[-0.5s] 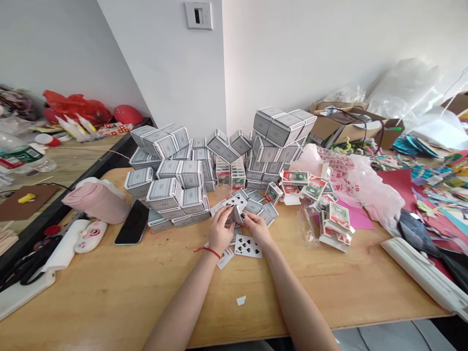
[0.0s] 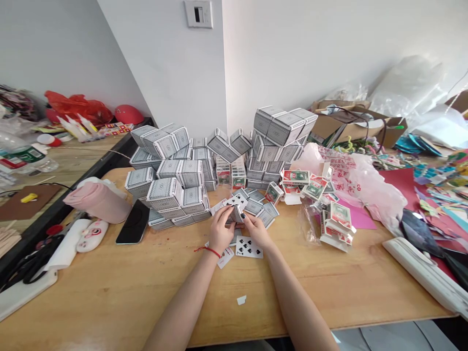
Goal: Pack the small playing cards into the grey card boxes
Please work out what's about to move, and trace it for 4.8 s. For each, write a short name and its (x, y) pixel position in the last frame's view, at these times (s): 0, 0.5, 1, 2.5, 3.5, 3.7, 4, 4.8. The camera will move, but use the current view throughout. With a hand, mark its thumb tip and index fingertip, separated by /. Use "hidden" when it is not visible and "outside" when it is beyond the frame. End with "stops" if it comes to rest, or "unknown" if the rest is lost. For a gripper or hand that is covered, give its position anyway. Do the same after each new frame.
folded grey-backed playing cards: (236, 214) (237, 215) (238, 216) (238, 216) (234, 222) (245, 205) (249, 204) (249, 204)
seven of spades card: (249, 248) (249, 248) (249, 248) (249, 248) (249, 248) (249, 248) (249, 248) (248, 236)
joker card: (225, 257) (225, 257) (225, 257) (225, 257) (225, 257) (225, 257) (225, 257) (216, 248)
left hand: (231, 222)/(234, 208) (231, 223)/(236, 209) (233, 224)/(238, 210) (234, 224)/(238, 209) (225, 214)/(227, 221) (224, 209)/(228, 207) (228, 229)/(230, 220) (214, 245)/(209, 242)
right hand: (243, 217)/(234, 215) (244, 217)/(237, 218) (245, 218)/(238, 217) (243, 221)/(239, 212) (238, 222)/(240, 226) (254, 207)/(250, 211) (252, 224)/(252, 219) (255, 239)/(255, 240)

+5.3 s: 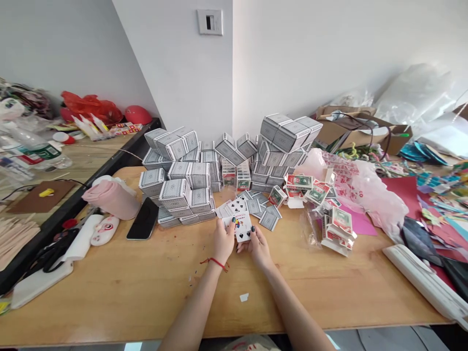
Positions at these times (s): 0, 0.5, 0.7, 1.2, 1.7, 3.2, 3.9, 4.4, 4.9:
seven of spades card: (244, 222) (252, 231) (254, 228) (245, 223) (239, 225) (239, 227) (241, 227) (241, 228) (247, 227)
left hand: (234, 222)/(230, 224) (239, 227)/(240, 220) (240, 227)/(239, 219) (238, 226)/(239, 224) (237, 225)/(239, 223) (238, 227)/(237, 232) (236, 228)/(239, 233) (237, 229)/(241, 231) (242, 231)/(244, 230)

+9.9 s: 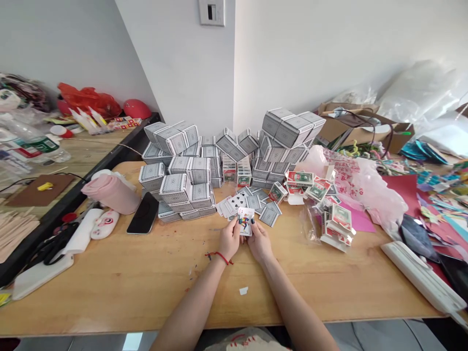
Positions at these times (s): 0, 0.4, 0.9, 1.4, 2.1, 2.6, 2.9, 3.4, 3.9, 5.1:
seven of spades card: (246, 219) (247, 222) (247, 223) (245, 225) (245, 225) (244, 227) (243, 228) (246, 231) (242, 231) (242, 231)
joker card: (245, 221) (246, 225) (247, 226) (245, 227) (245, 228) (244, 230) (243, 231) (247, 235) (241, 235) (241, 233)
left hand: (240, 223)/(243, 218) (242, 226)/(244, 232) (241, 227)/(241, 218) (240, 227)/(241, 213) (240, 227)/(241, 214) (239, 224)/(240, 219) (238, 225)/(238, 221) (238, 228)/(242, 228) stops
right hand: (252, 223)/(247, 224) (253, 224)/(250, 219) (252, 225)/(251, 216) (252, 227)/(253, 213) (252, 227)/(253, 215) (251, 225)/(252, 223) (250, 227)/(250, 223) (252, 229)/(251, 227) (252, 226)/(249, 223) (248, 227)/(248, 228)

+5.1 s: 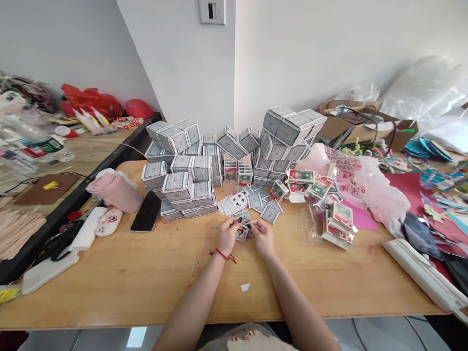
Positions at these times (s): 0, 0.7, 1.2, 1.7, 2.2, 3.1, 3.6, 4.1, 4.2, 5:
left hand: (242, 220)/(244, 223) (240, 224)/(239, 220) (239, 222)/(238, 228) (239, 222)/(241, 226) (240, 222)/(240, 227) (236, 222)/(241, 218) (234, 223)/(237, 229) (234, 219)/(238, 222) stops
right hand: (249, 225)/(249, 226) (253, 224)/(253, 217) (250, 225)/(250, 220) (254, 224)/(255, 221) (250, 222)/(249, 220) (248, 222)/(247, 219) (247, 221)/(247, 224) (250, 219)/(251, 224) (250, 219)/(252, 225) (249, 223)/(247, 221)

